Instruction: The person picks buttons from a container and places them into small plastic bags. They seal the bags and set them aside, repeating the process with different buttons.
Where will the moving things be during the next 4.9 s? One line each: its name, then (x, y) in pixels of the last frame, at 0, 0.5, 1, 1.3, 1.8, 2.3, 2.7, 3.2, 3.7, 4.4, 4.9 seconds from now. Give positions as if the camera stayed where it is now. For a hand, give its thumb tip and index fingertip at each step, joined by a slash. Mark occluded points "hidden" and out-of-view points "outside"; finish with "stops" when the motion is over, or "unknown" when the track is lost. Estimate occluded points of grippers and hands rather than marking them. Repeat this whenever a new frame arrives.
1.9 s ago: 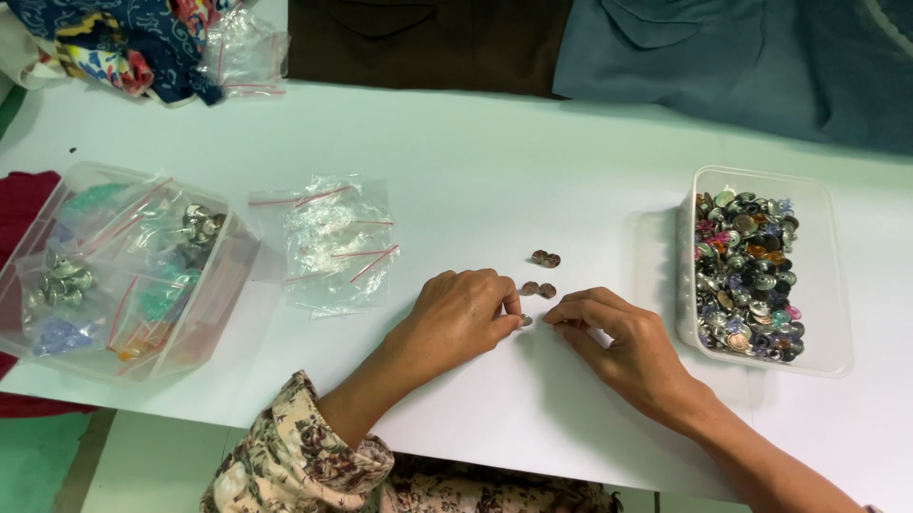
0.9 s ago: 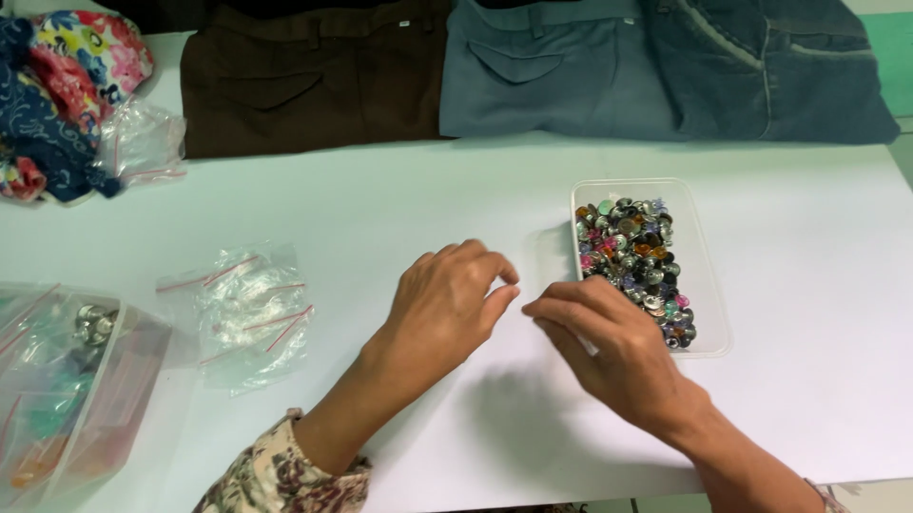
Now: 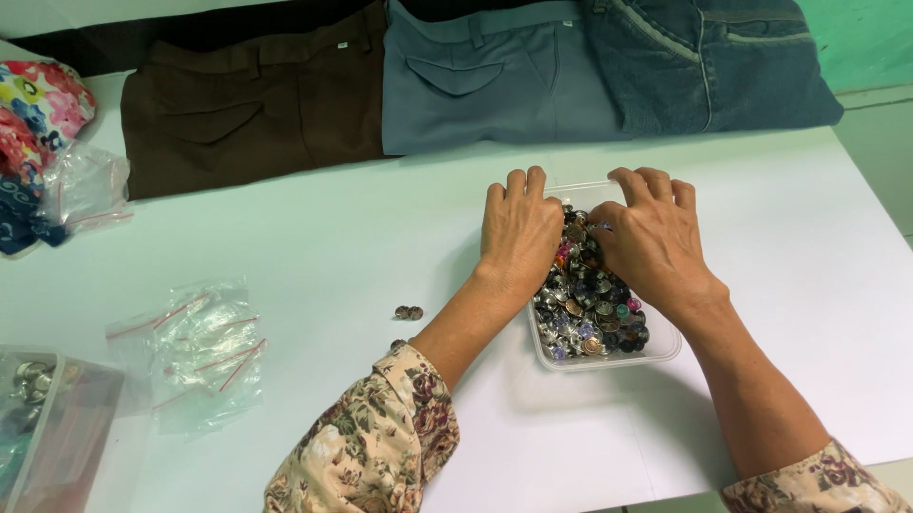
silver round button: hidden hidden hidden (419, 374) (389, 416) (392, 422) hidden hidden hidden (395, 407) (395, 407)
silver round button: hidden hidden (571, 263) (502, 349) (417, 412) (408, 411) hidden hidden hidden (418, 393) (418, 393)
brown round button: hidden hidden hidden hidden hidden hidden hidden hidden hidden (559, 221) (414, 295)
left hand: (545, 223)/(543, 220) (553, 249)/(554, 239) (507, 283)/(492, 290) (398, 369)/(381, 392) (363, 413)/(355, 438) (376, 425)/(361, 438) (434, 379)/(430, 370) (540, 227)/(529, 223) (535, 221)/(530, 221) (491, 226)/(485, 227) (382, 273)/(379, 284)
right hand: (603, 235)/(600, 222) (606, 250)/(604, 242) (571, 261)/(566, 268) (504, 349)/(494, 345) (408, 417)/(406, 402) (403, 417)/(399, 400) (456, 365)/(447, 352) (578, 214)/(579, 211) (582, 228)/(579, 222) (567, 232)/(567, 230) (421, 303)/(419, 296)

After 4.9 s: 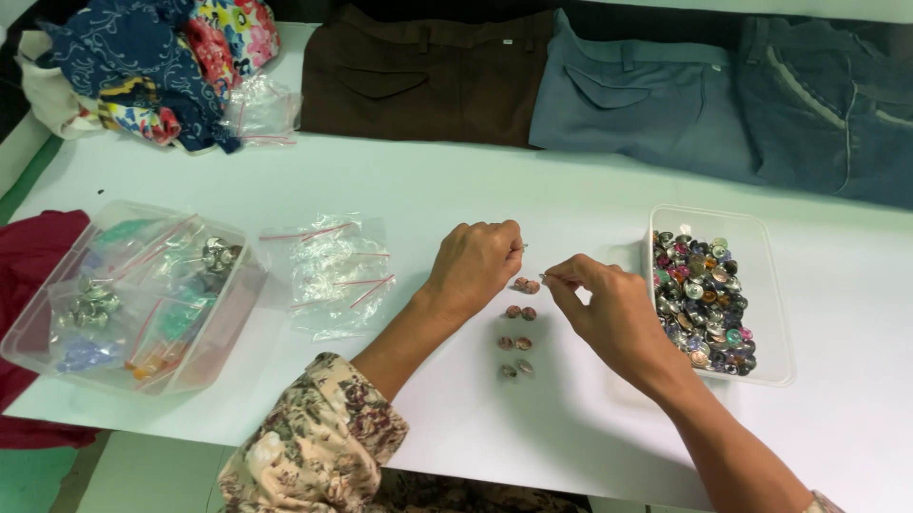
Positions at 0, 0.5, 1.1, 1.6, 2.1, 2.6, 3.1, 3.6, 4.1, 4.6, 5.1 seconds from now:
small clear zip bag with red seal: (347, 299) (347, 299) (347, 299) (357, 304) (385, 296) (495, 242) (501, 260) (488, 265) (485, 271) (481, 263) (477, 257)
brown round button: (524, 247) (528, 264) stops
left hand: (510, 251)/(507, 260) (506, 266)/(512, 272) (416, 267)/(418, 259) (334, 303)/(337, 283) (371, 277)/(374, 267) (493, 244)/(484, 244) (500, 260)/(486, 266) (504, 292)/(504, 230) (504, 303)/(503, 244) (509, 292)/(494, 223) (494, 277)/(485, 230)
right hand: (548, 285)/(548, 279) (542, 263)/(543, 261) (455, 268)/(450, 259) (383, 290)/(383, 288) (402, 275)/(401, 268) (534, 248)/(527, 235) (494, 278)/(497, 261) (498, 283)/(498, 282) (499, 282)/(485, 264) (503, 286)/(484, 262) (529, 257)/(525, 238)

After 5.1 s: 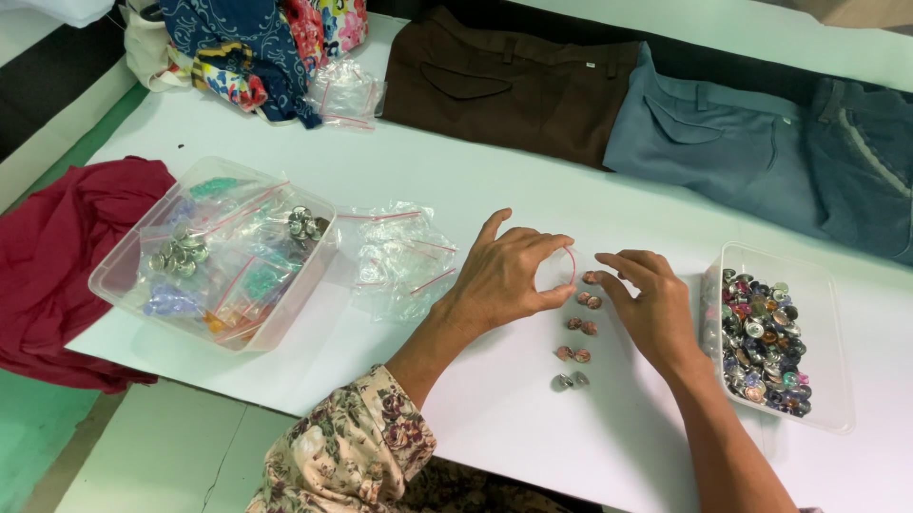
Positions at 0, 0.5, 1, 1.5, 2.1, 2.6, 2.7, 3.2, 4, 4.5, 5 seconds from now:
small clear zip bag with red seal: (558, 268) (559, 273) (563, 277) (562, 276) (564, 278) (564, 281) (563, 281) (561, 280) (564, 286) (555, 274) (555, 276)
brown round button: (575, 323) (575, 323) (575, 323) (575, 323) (575, 323) (575, 323) (575, 323) (570, 323) (583, 286) hidden hidden
brown round button: (589, 328) (589, 328) (589, 328) (589, 328) (589, 328) (589, 328) (589, 328) (589, 312) (590, 283) hidden hidden
left hand: (572, 291)/(568, 243) (574, 295)/(570, 245) (580, 302)/(574, 252) (576, 300)/(572, 250) (575, 301)/(573, 253) (577, 305)/(576, 257) (576, 303)/(573, 256) (576, 302)/(572, 253) (578, 310)/(578, 262) (567, 294)/(564, 244) (567, 295)/(563, 247)
right hand: (602, 276)/(600, 257) (596, 276)/(594, 267) (597, 272)/(596, 262) (593, 296)/(591, 281) (594, 293)/(592, 285) (600, 279)/(598, 268) (600, 287)/(602, 277) (576, 328)/(572, 319) (593, 292)/(594, 274) (577, 350)/(564, 331) (570, 357)/(562, 355)

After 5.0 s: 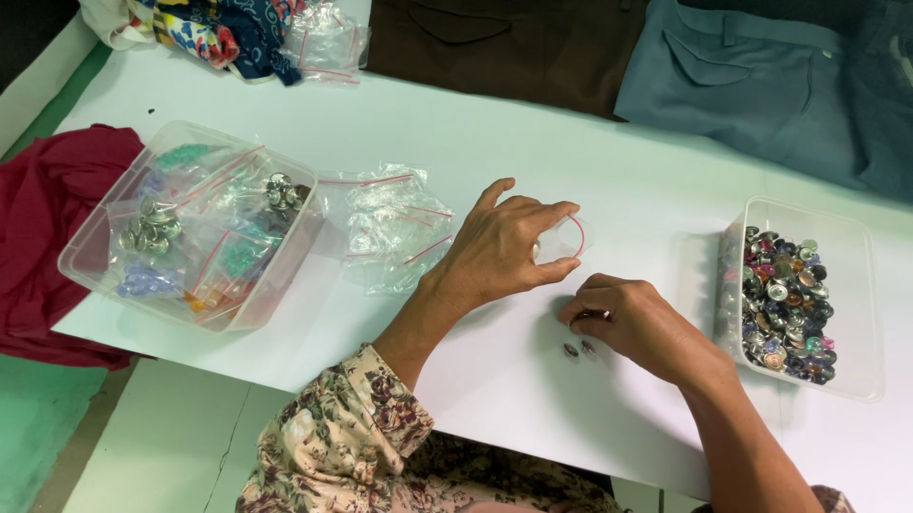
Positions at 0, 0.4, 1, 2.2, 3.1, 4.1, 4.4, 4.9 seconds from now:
small clear zip bag with red seal: (561, 242) (571, 250) (571, 255) (578, 261) (585, 246) (602, 240) stops
silver round button: (571, 351) (571, 351) (571, 351) (617, 289) hidden hidden hidden hidden
silver round button: (588, 348) (588, 348) (588, 348) (628, 291) hidden hidden hidden hidden
left hand: (574, 262)/(570, 210) (582, 275)/(584, 223) (585, 278)/(584, 226) (589, 286)/(591, 232) (610, 268)/(586, 215) (589, 269)/(579, 255) (592, 287)/(580, 256) (595, 277)/(582, 259)
right hand: (577, 327)/(568, 325) (611, 287)/(603, 277) (618, 298)/(610, 276) (619, 304)/(606, 279) (577, 267)/(578, 270) (589, 255)/(590, 250) (601, 250)/(601, 262) (589, 254)/(590, 256)

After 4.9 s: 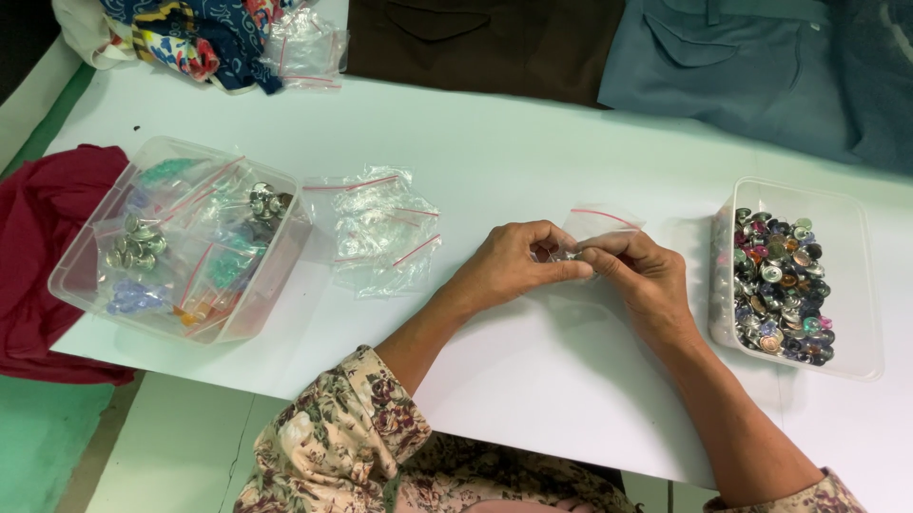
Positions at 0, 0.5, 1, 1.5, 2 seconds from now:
left hand: (585, 273)/(572, 255) (577, 244)/(573, 244) (577, 240)/(572, 237) (579, 247)/(572, 254) (578, 239)/(576, 244)
right hand: (579, 249)/(579, 251) (587, 249)/(591, 255) (586, 249)/(583, 246) (591, 244)/(593, 244) (594, 244)/(594, 239)

